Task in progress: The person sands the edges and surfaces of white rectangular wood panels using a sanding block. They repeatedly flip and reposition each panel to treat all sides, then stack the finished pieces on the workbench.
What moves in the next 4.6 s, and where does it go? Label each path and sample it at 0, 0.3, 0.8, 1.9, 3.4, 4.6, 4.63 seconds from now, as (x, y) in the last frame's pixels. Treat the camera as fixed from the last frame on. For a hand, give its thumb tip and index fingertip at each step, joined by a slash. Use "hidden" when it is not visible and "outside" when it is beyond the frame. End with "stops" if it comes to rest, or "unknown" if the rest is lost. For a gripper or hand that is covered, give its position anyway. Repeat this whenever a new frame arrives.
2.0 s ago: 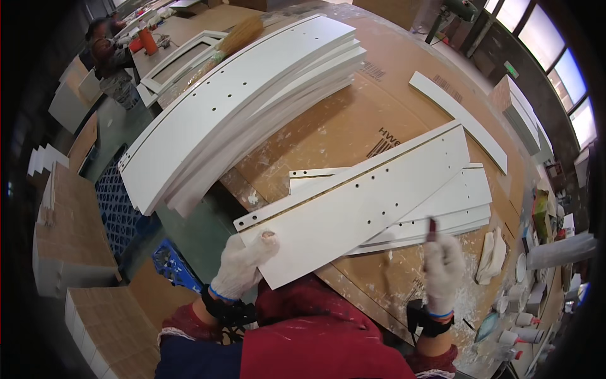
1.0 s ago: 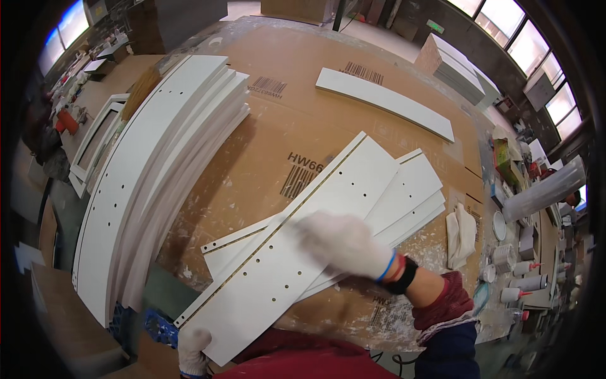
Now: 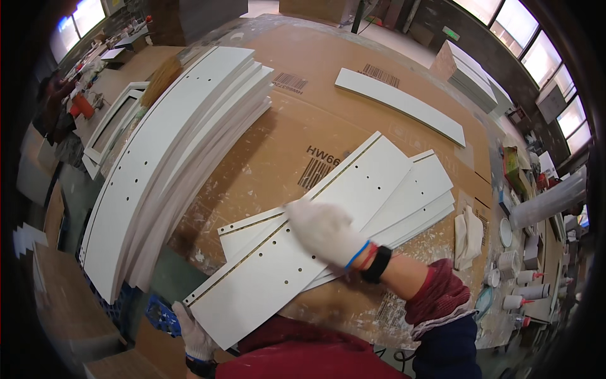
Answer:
white grooved wood panel with holes: (298, 244) (305, 233) (305, 233) (149, 148) stops
white grooved wood panel with holes: (409, 194) (409, 194) (409, 194) (409, 194) (337, 231) (351, 214) (351, 214)
small flat metal scraper blade: (408, 182) (397, 215) (369, 277) (361, 277) (371, 187) (226, 256) (222, 258)
left hand: (173, 304)/(207, 290) (174, 299)/(215, 284) (205, 319)/(209, 295) (60, 275)/(42, 274) (250, 263)/(213, 243) (265, 276)/(234, 247) (265, 277)/(235, 248)
right hand: (302, 222)/(298, 214) (240, 354)/(241, 347) (376, 288)/(371, 288) (367, 286)/(366, 286) (381, 199)/(383, 194) (228, 258)/(235, 252) (229, 255)/(235, 248)

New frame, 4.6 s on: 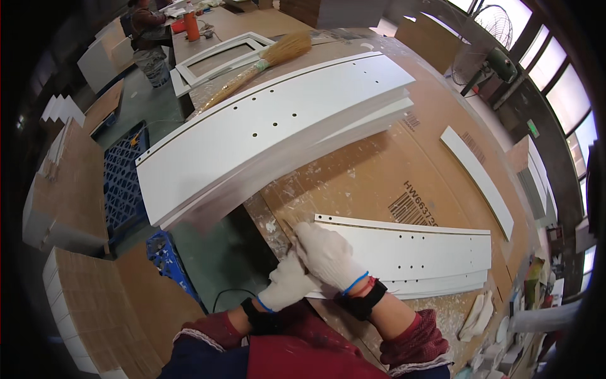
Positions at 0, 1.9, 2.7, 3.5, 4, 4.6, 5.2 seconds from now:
white grooved wood panel with holes: (401, 253) (445, 252) (427, 250) (390, 248) (386, 253) (408, 249) (431, 247)
small flat metal scraper blade: (294, 241) (495, 271) hidden hidden hidden (392, 314) (406, 323)
left hand: (328, 275)/(309, 237) (285, 265)/(280, 237) (281, 272)/(273, 234) (329, 281)/(304, 240) (334, 277)/(303, 235) (308, 268)/(297, 229) (322, 282)/(335, 264)
right hand: (304, 241)/(312, 238) (491, 273)/(491, 275) (453, 238)/(453, 238) (374, 227)/(379, 228) (353, 220)/(361, 220) (398, 319)/(397, 315) (477, 307)/(484, 296)

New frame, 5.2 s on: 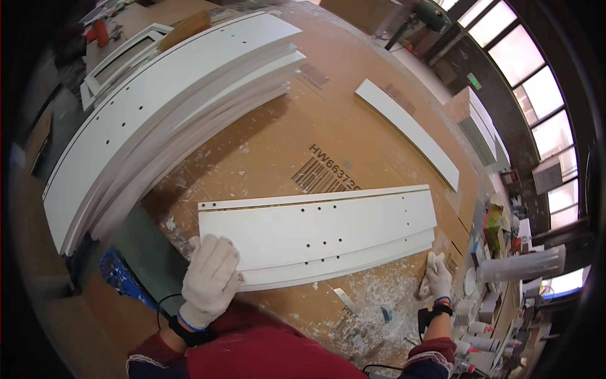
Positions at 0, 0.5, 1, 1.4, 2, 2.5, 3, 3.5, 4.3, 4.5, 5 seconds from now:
white grooved wood panel with holes: (324, 227) (301, 230) (296, 233) (312, 239) (323, 242) (327, 239) (339, 244) (357, 234) (389, 251) (336, 233) (326, 237)
cream wiping cloth: (431, 275) (352, 186) (233, 202) (245, 207) (360, 210) (214, 211) (426, 213) (441, 235) (469, 246) (443, 226) (346, 220)
left hand: (231, 275)/(235, 254) (252, 289)/(244, 261) (256, 289)/(251, 265) (254, 292)/(249, 270) (260, 287)/(272, 276) (262, 286)/(267, 274) (259, 289)/(264, 275) (253, 285)/(259, 243) (222, 278)/(223, 253) (202, 259)/(203, 262) (212, 264)/(209, 275)
right hand: (435, 268)/(441, 255) (352, 192)/(353, 180) (248, 227)/(234, 213) (252, 235)/(248, 215) (363, 236)/(362, 228) (239, 226)/(231, 215) (426, 209)/(430, 197) (444, 224)/(443, 220) (484, 222)/(475, 221) (463, 211)/(460, 199) (338, 248)/(344, 222)

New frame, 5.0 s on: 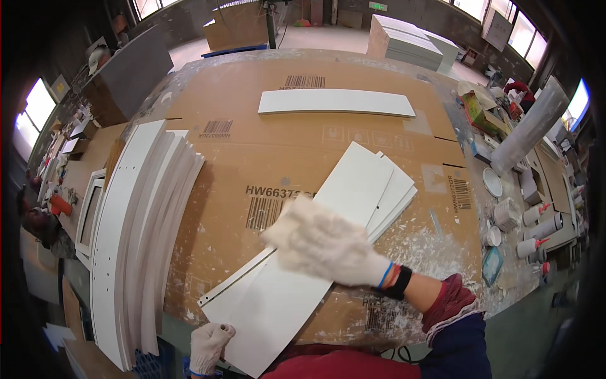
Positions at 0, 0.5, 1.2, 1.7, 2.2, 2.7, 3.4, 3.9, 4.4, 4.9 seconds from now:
white grooved wood panel with holes: (308, 251) (314, 249) (301, 271) (290, 280) (289, 281) (271, 292) (255, 305) (254, 305) (267, 296) (297, 275)
cream wiping cloth: (301, 232) (284, 280) (283, 267) (294, 253) (249, 350) (346, 208) (274, 282) (288, 281) (311, 259) (430, 197)
left hand: (228, 327)/(232, 336) (228, 327)/(232, 335) (230, 317)/(233, 336) (220, 312)/(236, 329) (204, 305)/(237, 310) (217, 326)/(223, 314) (224, 313)/(226, 319) (226, 315)/(225, 322) (222, 316)/(225, 317) (219, 318)/(221, 321)
right hand: (310, 259)/(297, 236) (309, 259)/(282, 258) (281, 297)/(262, 281) (298, 287)/(282, 271) (256, 374)/(235, 372) (346, 242)/(333, 232) (253, 324)/(250, 321) (270, 327)/(260, 321) (288, 278)/(286, 266) (372, 293)/(374, 273)

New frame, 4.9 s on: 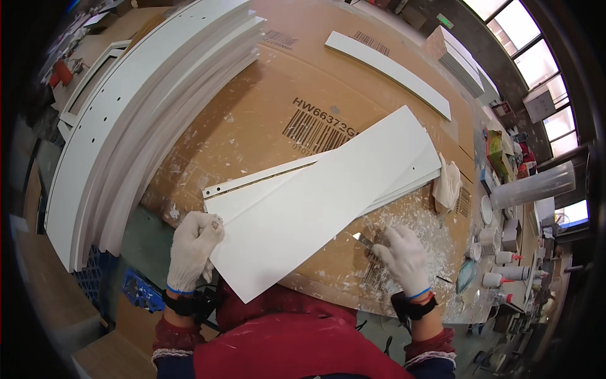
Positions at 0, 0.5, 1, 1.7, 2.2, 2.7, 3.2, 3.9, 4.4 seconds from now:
white grooved wood panel with holes: (327, 199) (317, 209) (339, 225) (333, 231) (330, 233) (332, 232) (335, 228) (335, 236) (341, 230)
small flat metal scraper blade: (365, 242) (355, 254) (349, 289) (291, 312) (297, 302) (304, 292) (311, 281) (374, 242) hidden
left hand: (216, 223)/(216, 229) (211, 242)/(211, 246) (269, 281)/(268, 275) (289, 276)/(295, 288) (292, 274)/(290, 293) (289, 274)/(292, 289) (263, 256)/(286, 279) (269, 281)/(294, 277) (286, 299)/(298, 282)
right hand: (378, 248)/(387, 228) (363, 262)/(366, 258) (365, 292)/(356, 283) (316, 313)/(301, 305) (318, 315)/(301, 308) (319, 318)/(303, 310) (336, 284)/(328, 277) (384, 245)/(384, 238) (315, 339)/(307, 332)

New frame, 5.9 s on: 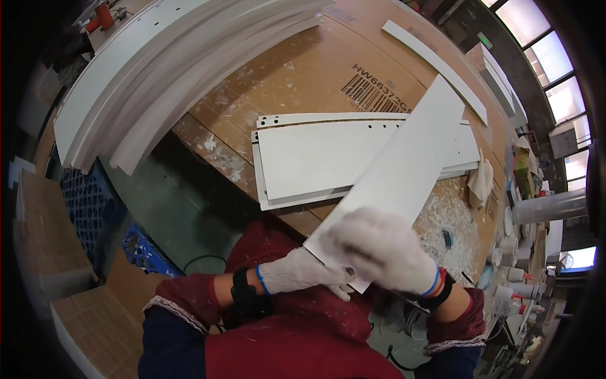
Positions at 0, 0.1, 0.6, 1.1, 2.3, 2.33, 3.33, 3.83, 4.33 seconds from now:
white grooved wood panel with holes: (402, 175) (398, 175) (392, 179) (390, 173) (330, 173) (328, 171) (326, 169) (325, 172) (322, 175)
small flat metal scraper blade: hidden (391, 171) (332, 279) hidden (443, 118) (443, 118) (438, 139) (428, 137) (454, 136)
left hand: (345, 267)/(352, 257) (345, 266)/(354, 248) (330, 238)/(343, 235) (319, 247)/(327, 239) (197, 224)/(204, 221) (195, 224)/(201, 222) (181, 201)/(187, 204) (181, 197)/(186, 200) (171, 209)/(173, 207)
right hand: (347, 251)/(334, 234) (403, 192)/(400, 181) (337, 309)/(330, 298) (333, 301)/(331, 294) (447, 131)/(448, 126) (434, 135)/(435, 126) (441, 145)/(441, 141) (430, 146)/(431, 143) (456, 142)/(457, 143)

